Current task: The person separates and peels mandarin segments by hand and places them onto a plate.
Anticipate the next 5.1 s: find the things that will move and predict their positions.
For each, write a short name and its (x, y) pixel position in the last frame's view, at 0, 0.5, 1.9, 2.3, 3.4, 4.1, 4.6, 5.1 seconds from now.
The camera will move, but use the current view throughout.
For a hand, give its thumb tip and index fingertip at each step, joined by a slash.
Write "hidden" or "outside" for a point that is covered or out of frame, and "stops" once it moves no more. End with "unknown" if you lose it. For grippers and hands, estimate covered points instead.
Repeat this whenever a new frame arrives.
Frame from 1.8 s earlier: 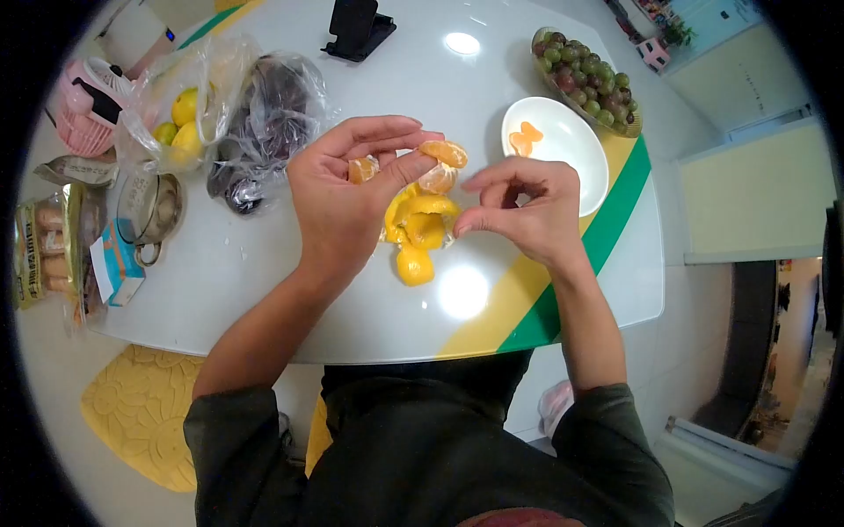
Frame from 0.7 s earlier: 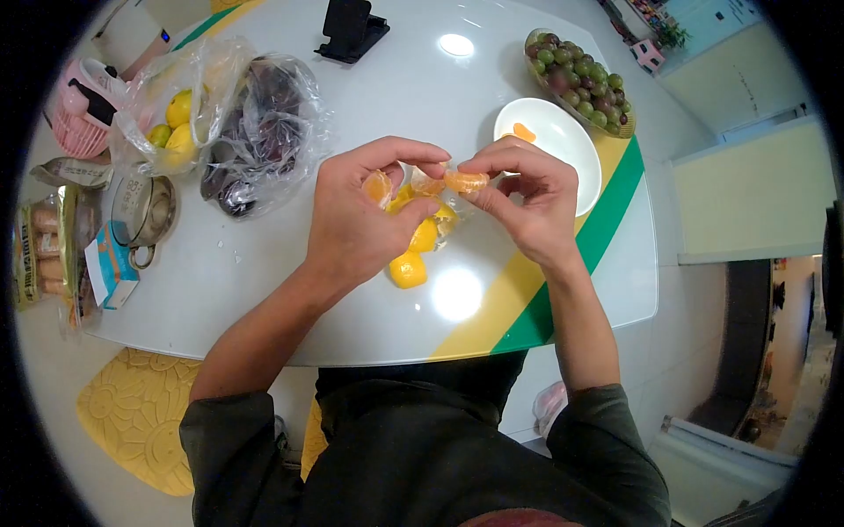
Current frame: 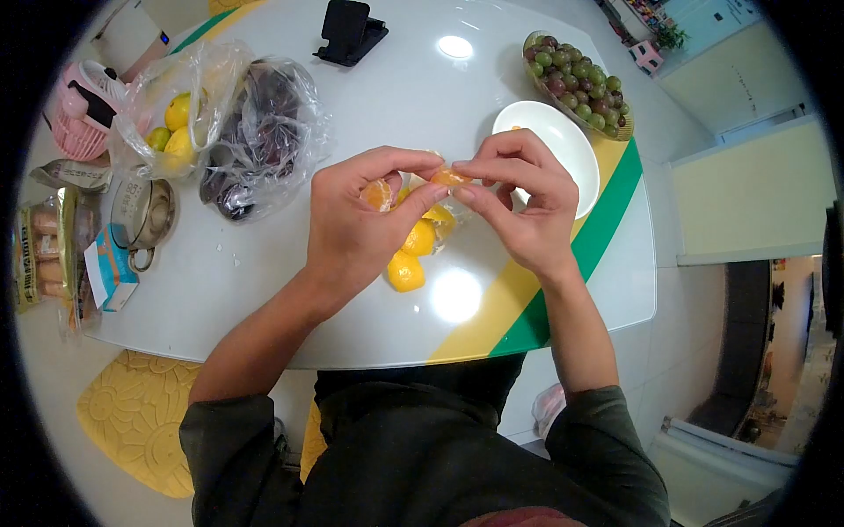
mandarin segment: (450, 178) (451, 176) (531, 121) (533, 145) stops
peeled mandarin chunk: (376, 196) (376, 196) (357, 184) (363, 186) (431, 174) (442, 181) (448, 178) (452, 177)
left hand: (436, 193)/(436, 163) (430, 192)/(431, 160) (414, 173)/(415, 141) (418, 180)/(418, 144) (435, 185)/(435, 126) (436, 179)/(439, 163) (450, 183)/(454, 193) (444, 179)/(451, 201)
right hand: (462, 191)/(463, 163) (489, 169)/(487, 171) (541, 129)/(535, 115) (549, 141)/(544, 135) (445, 201)/(440, 152) (462, 190)/(452, 165) (459, 199)/(455, 177) (459, 199)/(460, 178)

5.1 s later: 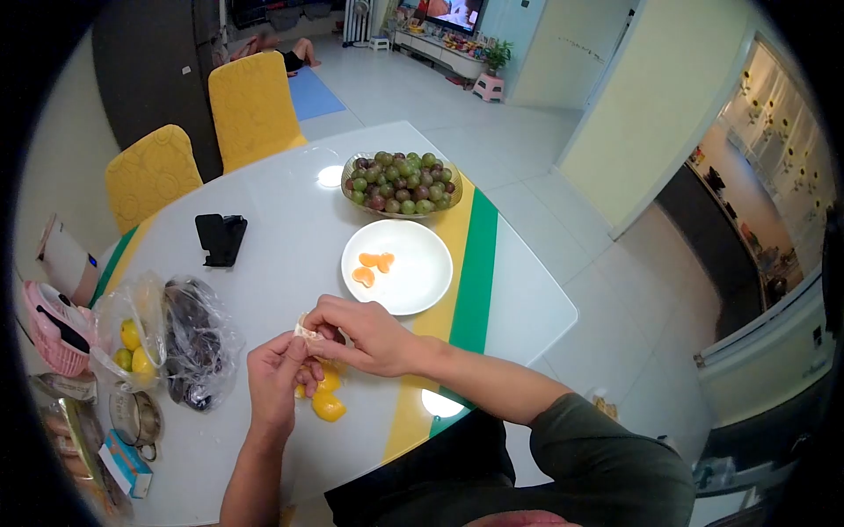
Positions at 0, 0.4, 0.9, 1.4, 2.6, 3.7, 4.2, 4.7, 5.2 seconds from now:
peeled mandarin chunk: (307, 332) (305, 333) (307, 333) (306, 332) (302, 337) (280, 358) stops
left hand: (302, 336)/(319, 346) (301, 336)/(319, 347) (301, 336)/(316, 350) (302, 335)/(309, 345) (294, 336)/(310, 344) (304, 338)/(304, 330) stops
right hand: (315, 345)/(313, 330) (315, 340)/(313, 328) (315, 342)/(314, 329) (315, 339)/(314, 326) (316, 327)/(308, 325) (316, 328)/(311, 316) (317, 338)/(312, 328) stops

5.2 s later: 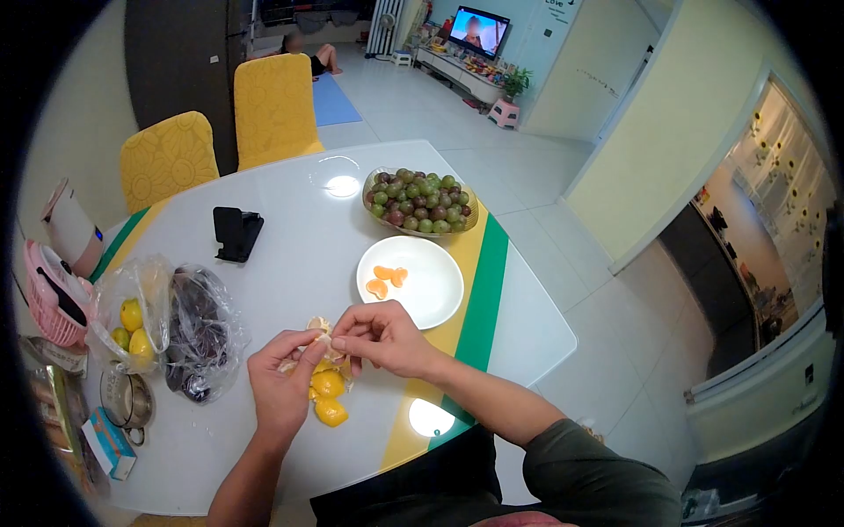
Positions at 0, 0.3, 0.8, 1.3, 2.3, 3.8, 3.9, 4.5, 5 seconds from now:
right hand: (337, 344)/(338, 346) (335, 350)/(338, 350) (338, 343)/(342, 345) (332, 340)/(334, 339) (331, 341)/(321, 331) (333, 337)/(325, 329) (333, 335)/(327, 328) (338, 329)/(334, 323) (334, 334)/(330, 330)

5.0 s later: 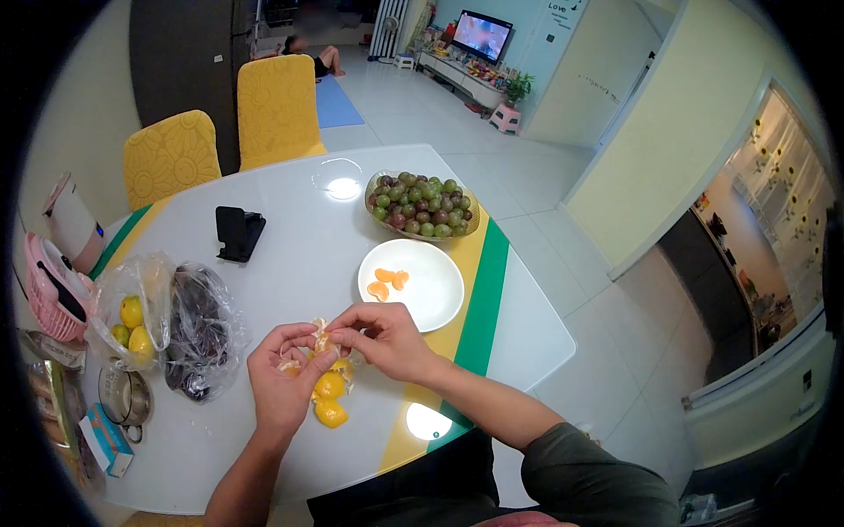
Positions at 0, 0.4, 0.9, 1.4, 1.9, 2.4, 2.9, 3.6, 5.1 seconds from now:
left hand: (332, 356)/(315, 331) (333, 359)/(316, 332) (332, 359)/(322, 344) (327, 355)/(319, 343) (327, 351)/(316, 337) (326, 351)/(316, 338) (324, 353)/(315, 341) (326, 351)/(314, 338) (319, 345)/(314, 329)

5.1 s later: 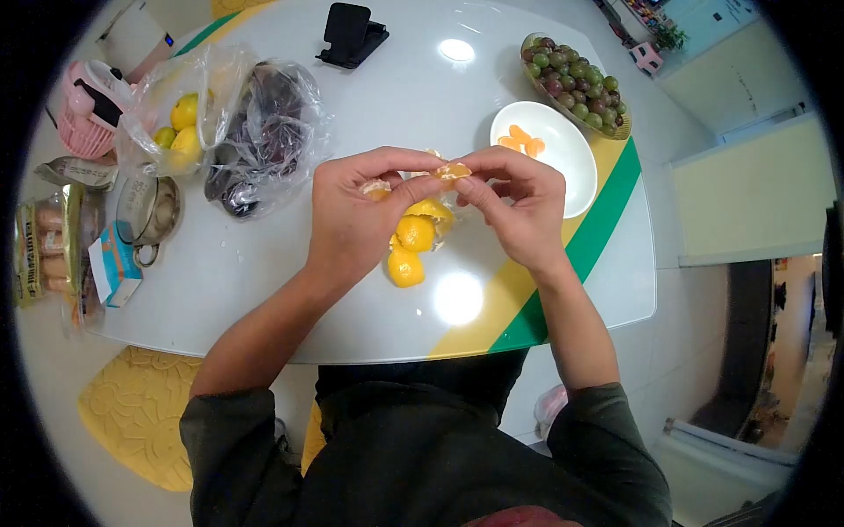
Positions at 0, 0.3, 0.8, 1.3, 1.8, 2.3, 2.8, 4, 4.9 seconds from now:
mandarin segment: (452, 171) (453, 168) (442, 176) (444, 170) (447, 171) (441, 177) (443, 184) stops
left hand: (439, 180)/(438, 159) (442, 197)/(438, 174) (439, 191)/(434, 172) (436, 190)/(430, 172) (445, 189)/(439, 168) (442, 196)/(438, 175) stops
right hand: (458, 181)/(455, 167) (463, 177)/(459, 162) (465, 185)/(462, 166) (476, 174)/(478, 167) (466, 178)/(465, 159) (464, 186)/(461, 168) (466, 178)/(466, 170) (464, 177)/(459, 176) (462, 178)/(460, 183)

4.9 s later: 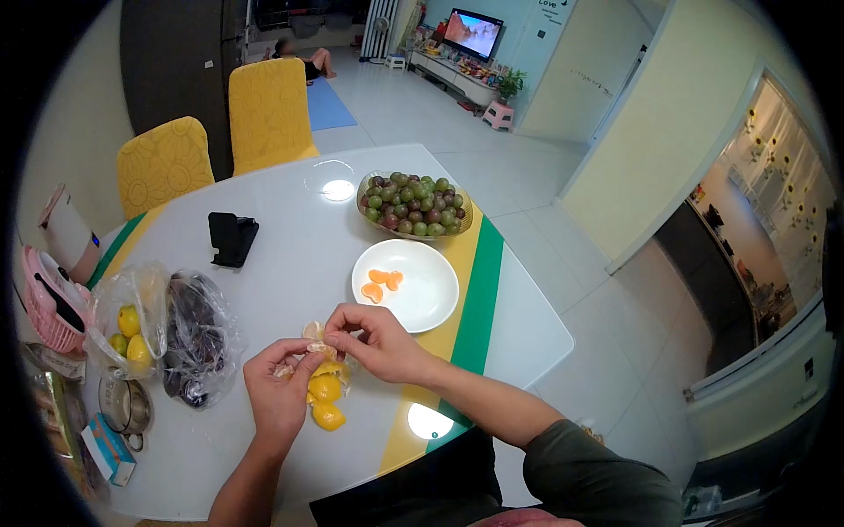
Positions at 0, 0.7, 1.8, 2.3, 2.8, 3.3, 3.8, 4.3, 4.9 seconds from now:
left hand: (320, 357)/(314, 347) (319, 354)/(313, 345) (303, 350)/(304, 338) (309, 352)/(310, 342) (313, 357)/(311, 351) (315, 357)/(312, 350) (315, 356)/(310, 347) (311, 351)/(307, 341) (305, 347)/(300, 338)
right hand: (329, 340)/(331, 342) (328, 345)/(325, 343) (340, 345)/(330, 342) (327, 353)/(319, 343) (332, 350)/(331, 345) (334, 345)/(336, 340) (341, 335)/(342, 334) (345, 334)/(345, 331) (343, 331)/(344, 327)

